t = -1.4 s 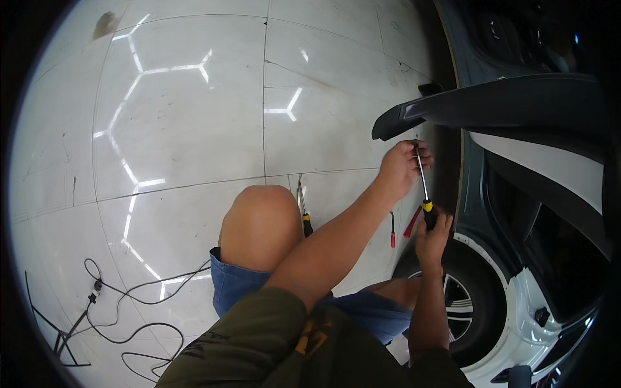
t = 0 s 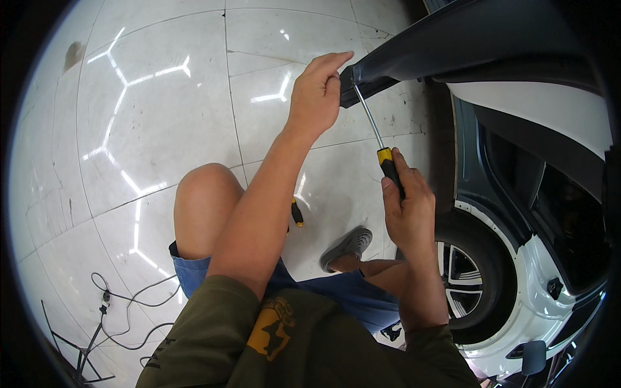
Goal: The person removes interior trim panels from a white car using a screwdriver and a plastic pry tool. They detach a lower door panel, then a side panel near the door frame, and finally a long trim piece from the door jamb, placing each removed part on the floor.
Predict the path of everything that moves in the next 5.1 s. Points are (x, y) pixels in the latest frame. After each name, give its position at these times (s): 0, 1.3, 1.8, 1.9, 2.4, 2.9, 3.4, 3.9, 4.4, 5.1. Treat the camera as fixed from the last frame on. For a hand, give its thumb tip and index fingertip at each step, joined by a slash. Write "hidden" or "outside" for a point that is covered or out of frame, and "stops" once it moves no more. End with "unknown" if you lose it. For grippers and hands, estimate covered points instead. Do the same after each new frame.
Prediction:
yellow and black screwdriver: (384, 155) (417, 144) (457, 121) (467, 115) (469, 95) (468, 88) (469, 93) (456, 83) (464, 90) (467, 91)
car door with dark inner panel: (495, 63) (461, 51) outside outside (501, 56) (490, 29) (479, 18) stops
left hand: (335, 74)/(349, 55) (348, 61)/(340, 59) (308, 50)/(307, 52) (292, 58)/(286, 44) (575, 153)/(578, 147) (579, 127)/(587, 128) (580, 120)/(587, 120) (573, 129)/(575, 128) (498, 139)/(495, 133) (463, 133)/(459, 130)
right hand: (391, 181)/(398, 152) (429, 169)/(426, 150) (461, 131)/(458, 122) (468, 128)/(466, 119) (469, 99)/(468, 96) (468, 94)/(466, 90) (469, 100)/(466, 96) (456, 88)/(453, 85) (464, 98)/(459, 93) (467, 99)/(462, 94)

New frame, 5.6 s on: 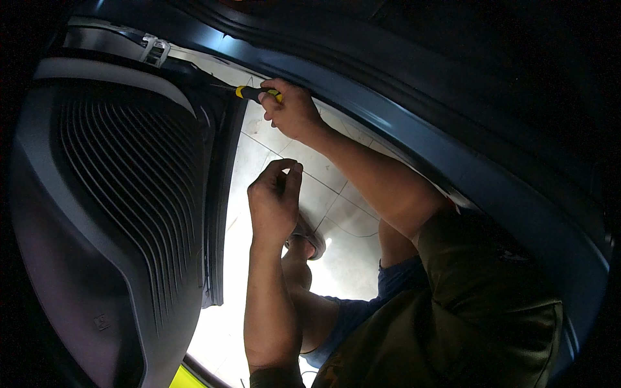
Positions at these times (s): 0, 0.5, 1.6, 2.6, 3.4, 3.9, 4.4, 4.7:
yellow and black screwdriver: (244, 92) (244, 90) (241, 86) (241, 83) (235, 92) (234, 102) (240, 93) (242, 95)
left hand: (297, 170)/(294, 168) (285, 175)/(283, 174) (291, 177)/(290, 175) (225, 74)/(237, 68) (214, 83)/(221, 76) (210, 91)/(213, 81) (209, 80)/(209, 77) (210, 81)/(211, 77)
right hand: (261, 96)/(263, 86) (261, 92)/(265, 85) (253, 84)/(259, 76) (259, 94)/(266, 87) (254, 102)/(271, 109) (267, 120)/(272, 116) (275, 111)/(280, 97) (270, 109)/(272, 89)

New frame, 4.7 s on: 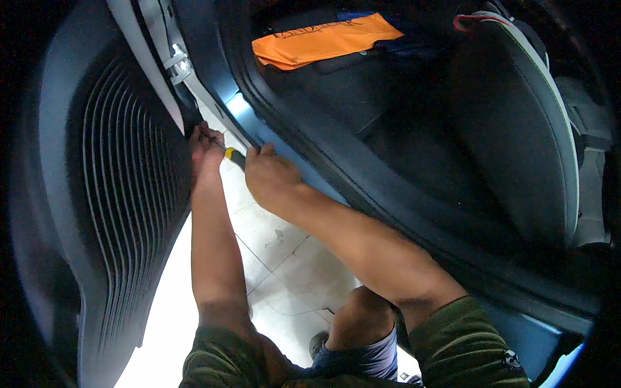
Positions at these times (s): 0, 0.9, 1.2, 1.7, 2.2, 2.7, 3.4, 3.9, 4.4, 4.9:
yellow and black screwdriver: (231, 154) (226, 153) (232, 149) (236, 150) (228, 149) (231, 145) (232, 130) (232, 134) stops
right hand: (252, 177)/(257, 159) (250, 170)/(254, 151) (253, 162)/(256, 143) (255, 172)/(258, 155) (243, 167)/(248, 146) (248, 158)/(252, 144) (250, 144)/(251, 133) (252, 149)/(251, 137) (255, 147)/(254, 133) (255, 148)/(253, 131)

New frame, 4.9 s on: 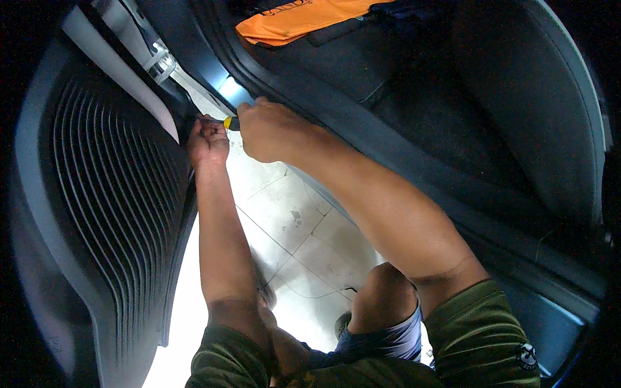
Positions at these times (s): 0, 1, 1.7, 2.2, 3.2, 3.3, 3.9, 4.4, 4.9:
yellow and black screwdriver: (230, 123) (231, 131) (222, 136) (229, 138) (226, 132) (225, 130) (232, 123) (231, 167) (251, 167)
left hand: (196, 122)/(198, 117) (195, 123)/(198, 117) (194, 125)/(199, 121) (195, 124)/(198, 116) (192, 121)/(194, 113) (192, 121)/(195, 113) (218, 145)/(221, 138) (223, 138)/(229, 135) (224, 145)/(228, 142)
right hand: (255, 134)/(251, 116) (253, 141)/(251, 129) (243, 151)/(239, 139) (247, 145)/(254, 138) (248, 140)/(245, 126) (250, 139)/(246, 125) (261, 135)/(263, 129) (254, 186)/(255, 174) (268, 180)/(270, 179)

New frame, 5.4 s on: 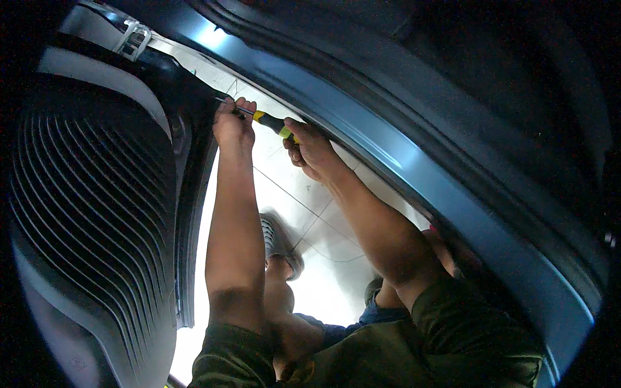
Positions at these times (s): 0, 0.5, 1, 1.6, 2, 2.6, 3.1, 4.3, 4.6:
yellow and black screwdriver: (262, 117) (260, 113) (254, 108) (255, 109) (250, 110) (250, 112) (250, 109) (244, 114) (244, 110)
right hand: (289, 119)/(288, 132) (282, 119)/(282, 131) (267, 116)/(278, 115) (277, 127)/(286, 113) (267, 124)/(275, 117) (267, 117)/(269, 125) (270, 115)/(269, 130) (265, 120)/(269, 124) (266, 123)/(274, 106)

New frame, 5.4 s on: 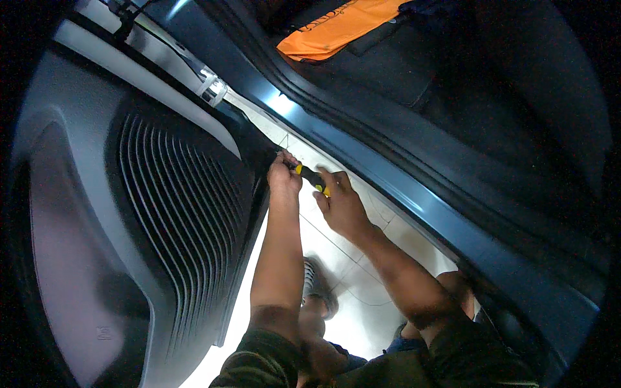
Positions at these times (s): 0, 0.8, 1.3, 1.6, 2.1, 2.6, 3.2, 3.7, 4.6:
yellow and black screwdriver: (304, 172) (313, 162) (342, 203) (342, 215) (345, 217) (353, 214) (348, 215) (349, 218) (302, 309)
left hand: (280, 152)/(285, 151) (274, 147)/(284, 141) (269, 147)/(276, 145) (271, 146)/(275, 144) (267, 146)/(270, 143) (269, 145)/(270, 145) (273, 144)/(273, 141) (313, 173)/(319, 169) (281, 355)/(283, 353)
right hand: (321, 191)/(324, 172) (329, 186)/(327, 171) (364, 216)/(361, 202) (360, 217)/(357, 205) (360, 218)/(355, 206) (359, 218)/(356, 207) (358, 216)/(356, 205) (358, 215)/(356, 205) (307, 300)/(310, 302)

